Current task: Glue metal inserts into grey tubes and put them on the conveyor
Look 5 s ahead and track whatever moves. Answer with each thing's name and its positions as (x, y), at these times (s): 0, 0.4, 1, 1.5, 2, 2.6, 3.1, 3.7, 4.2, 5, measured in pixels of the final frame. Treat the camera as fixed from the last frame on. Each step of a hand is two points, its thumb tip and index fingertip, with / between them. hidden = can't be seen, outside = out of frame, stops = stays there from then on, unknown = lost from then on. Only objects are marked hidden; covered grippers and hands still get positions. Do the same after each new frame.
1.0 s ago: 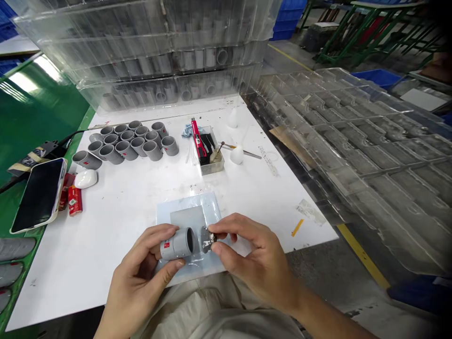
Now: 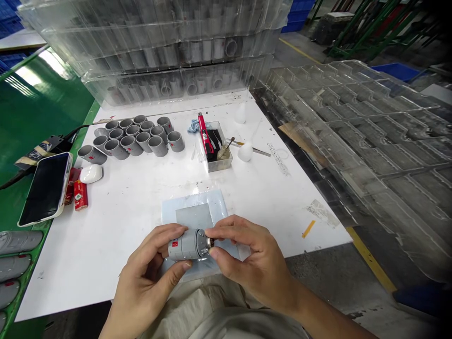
grey tube with red mark: (183, 246) (183, 246) (178, 233) (183, 234) (184, 232) (183, 233) (183, 235) (182, 231) (186, 233) (188, 246)
round metal insert: (203, 243) (201, 244) (189, 243) (185, 231) (186, 232) (186, 232) (185, 233) (185, 230) (186, 231) hidden
thin metal applicator needle: (229, 145) (229, 145) (229, 145) (229, 145) (229, 145) (225, 144) (196, 204) (178, 224) (212, 177) (223, 191)
left hand: (185, 254)/(182, 232) (186, 255)/(182, 233) (186, 240)/(166, 217) (188, 237)/(179, 216) (188, 238)/(180, 217) (187, 239)/(181, 219) (187, 242)/(181, 220) (187, 238)/(179, 215) (187, 240)/(182, 219) (191, 248)/(196, 228)
right hand: (211, 250)/(203, 235) (210, 253)/(203, 238) (197, 266)/(189, 240) (229, 182)/(227, 172) (241, 151)/(246, 154) (230, 145)/(228, 140) (233, 179)/(229, 179) (190, 217)/(185, 224) (248, 159)/(242, 168) (264, 170)/(259, 171)

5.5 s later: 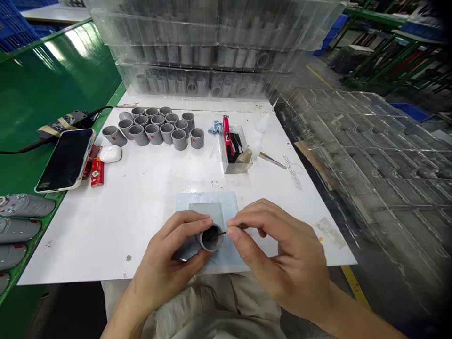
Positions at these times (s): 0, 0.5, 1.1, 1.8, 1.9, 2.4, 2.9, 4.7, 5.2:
grey tube with red mark: (205, 239) (206, 236) (206, 235) (206, 235) (207, 235) (207, 233) (209, 233) (57, 223) (55, 208)
round metal insert: hidden hidden hidden hidden hidden hidden hidden (39, 220) (35, 203)
thin metal applicator needle: (225, 233) (224, 224) (284, 164) (259, 208) (256, 215) (231, 227) (226, 227) (254, 149) (254, 149)
left hand: (203, 242)/(217, 224) (206, 241)/(211, 215) (205, 242)/(211, 215) (205, 242)/(211, 214) (205, 241)/(211, 213) (205, 242)/(211, 214) (206, 242)/(211, 214) (70, 222)/(60, 216) (72, 210)/(71, 231)
right hand: (233, 232)/(230, 234) (234, 222)/(231, 226) (317, 149)/(315, 156) unknown

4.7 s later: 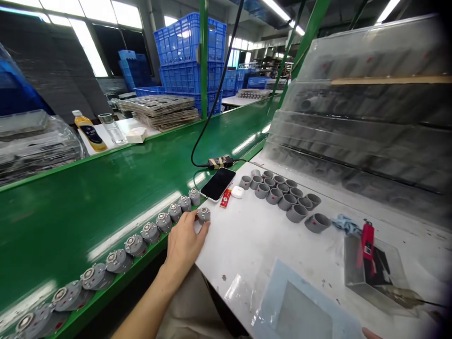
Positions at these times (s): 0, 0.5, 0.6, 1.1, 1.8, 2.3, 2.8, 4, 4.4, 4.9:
grey tube with red mark: (202, 218) (202, 207) stops
round metal insert: (204, 213) (203, 202) stops
grey tube with red mark: (297, 213) (297, 213) (297, 213) (297, 213) (283, 299) (292, 305) (290, 308) (286, 310) stops
white glue bottle: (436, 303) (436, 303) (436, 303) (436, 303) outside hidden hidden outside outside outside
left hand: (204, 221)/(200, 213) (205, 213)/(196, 224) (205, 215)/(197, 227) (291, 236)/(292, 223) (301, 278)/(272, 284) (313, 330)/(292, 289) (299, 316)/(286, 292) (305, 333)/(286, 294) stops

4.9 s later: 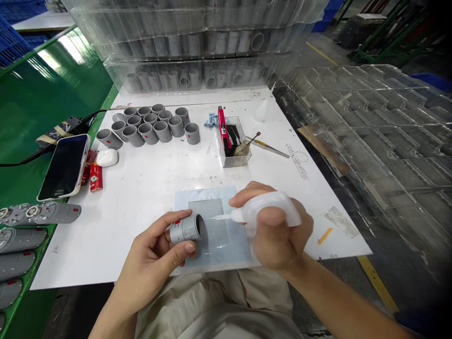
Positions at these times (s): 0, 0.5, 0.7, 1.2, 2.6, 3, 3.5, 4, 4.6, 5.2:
grey tube with red mark: (186, 230) (199, 239) (201, 238) (200, 238) (200, 238) (201, 240) (201, 240) (201, 240) (201, 242) (202, 243)
white glue bottle: (268, 211) (312, 262) (302, 257) (285, 248) (282, 245) (284, 234) (281, 234) (279, 236) (288, 231) (284, 230)
left hand: (195, 237)/(189, 213) (201, 246)/(196, 223) (201, 245)/(196, 222) (200, 249)/(197, 223) (200, 250)/(196, 224) (200, 252)/(201, 227) (199, 252)/(202, 226) (198, 253)/(201, 227) (198, 255)/(203, 231) (198, 256)/(204, 235)
right hand: (268, 208)/(235, 207) (292, 250)/(272, 243) (274, 242)/(262, 237) (266, 243)/(254, 234) (272, 240)/(254, 236) (276, 227)/(257, 237) (272, 225)/(254, 231) (271, 227)/(254, 238) (281, 222)/(257, 229) (276, 219)/(254, 226)

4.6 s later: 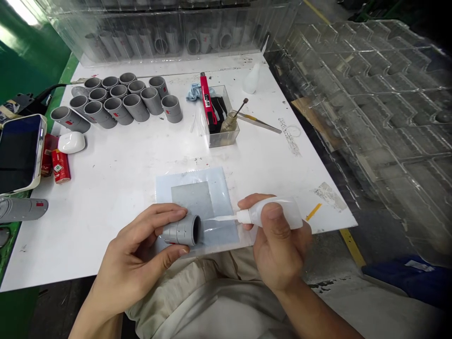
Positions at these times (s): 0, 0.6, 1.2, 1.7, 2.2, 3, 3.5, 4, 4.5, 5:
left hand: (182, 242)/(184, 217) (182, 243)/(186, 221) (183, 242)/(185, 219) (184, 246)/(182, 219) (180, 237)/(177, 235) (178, 242)/(177, 235) (179, 243)/(176, 235) (177, 240)/(185, 221) (179, 239)/(185, 220) (176, 237)/(178, 217)
right hand: (268, 202)/(243, 211) (263, 199)/(240, 208) (258, 203)/(239, 214) (277, 198)/(251, 210) (271, 198)/(245, 207) (263, 199)/(242, 207) (260, 203)/(238, 213) (266, 196)/(241, 206) (257, 202)/(238, 214) (277, 197)/(249, 211)

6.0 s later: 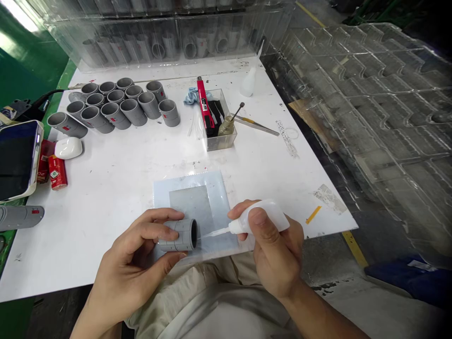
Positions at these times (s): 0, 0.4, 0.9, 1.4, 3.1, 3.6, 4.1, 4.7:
grey tube with red mark: (179, 235) (179, 235) (179, 236) (180, 237) hidden hidden (175, 226) (178, 228)
white glue bottle: (262, 218) (261, 217) (261, 213) (262, 211) (250, 130) stops
round metal insert: hidden hidden hidden hidden outside outside (278, 198) (271, 197)
right hand: (253, 209)/(233, 222) (251, 207)/(233, 221) (250, 201)/(231, 213) (255, 201)/(233, 212) outside outside (284, 202)/(269, 189) (277, 201)/(269, 198)

